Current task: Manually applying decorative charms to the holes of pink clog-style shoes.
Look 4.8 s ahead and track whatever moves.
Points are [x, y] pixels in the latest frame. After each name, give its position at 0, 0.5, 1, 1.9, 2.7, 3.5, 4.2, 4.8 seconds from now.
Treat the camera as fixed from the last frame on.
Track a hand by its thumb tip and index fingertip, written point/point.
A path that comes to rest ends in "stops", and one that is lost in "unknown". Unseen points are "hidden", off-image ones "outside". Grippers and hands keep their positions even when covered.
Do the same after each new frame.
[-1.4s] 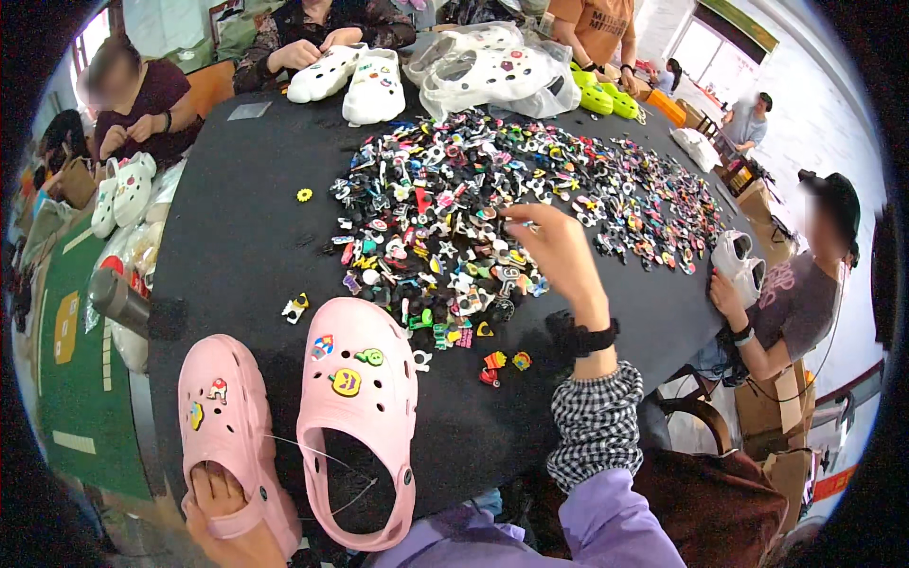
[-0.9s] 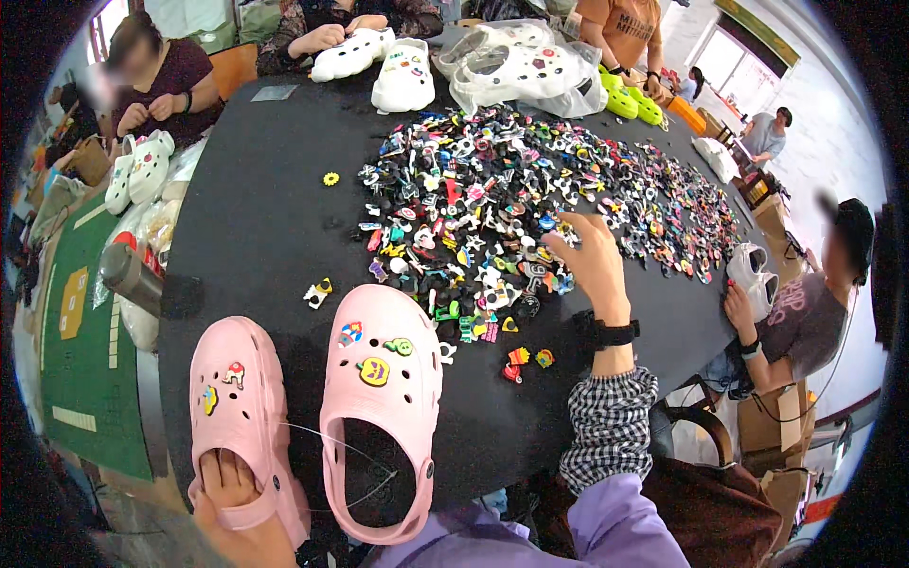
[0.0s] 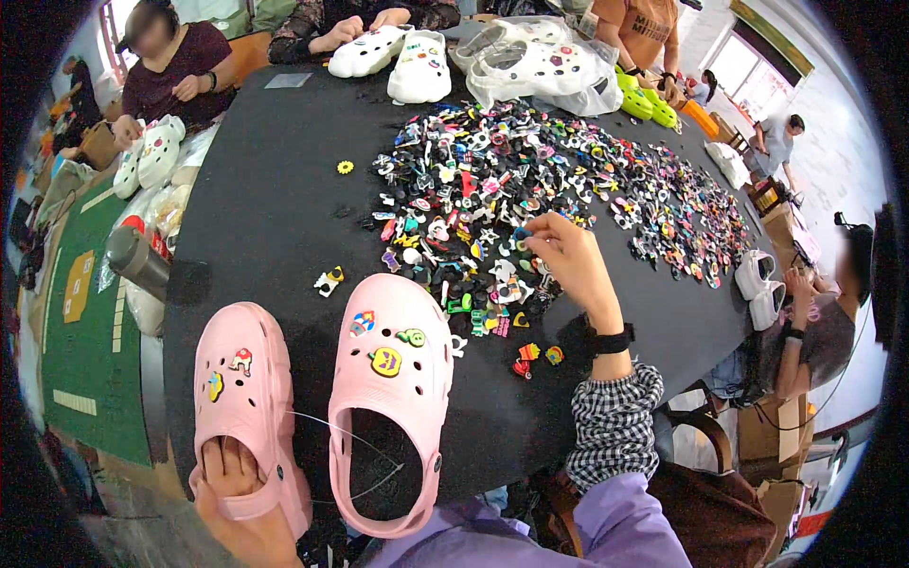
small round green charm: hidden [526, 241] [528, 243] [557, 222] hidden hidden hidden hidden
right hand: [534, 243]/[533, 231] [534, 242]/[528, 235] [535, 240]/[530, 236] [556, 229]/[556, 214] [474, 257]/[467, 247] [490, 248]/[487, 241] [519, 291]/[503, 277] [569, 253]/[565, 244]

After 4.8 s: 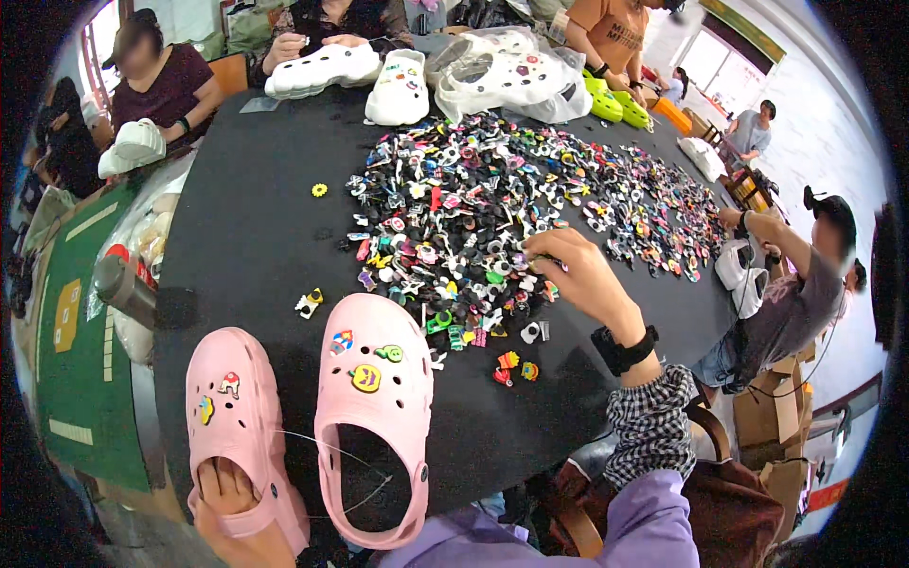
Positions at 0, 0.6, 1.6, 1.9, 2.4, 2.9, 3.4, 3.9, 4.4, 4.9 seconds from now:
right hand: [540, 261]/[535, 252] [536, 251]/[519, 248] [471, 324]/[456, 312] [466, 339]/[455, 311] [470, 237]/[442, 230] [495, 236]/[477, 241] [417, 237]/[415, 232] [454, 196]/[450, 193] [466, 231]/[454, 227] [467, 225]/[464, 228]

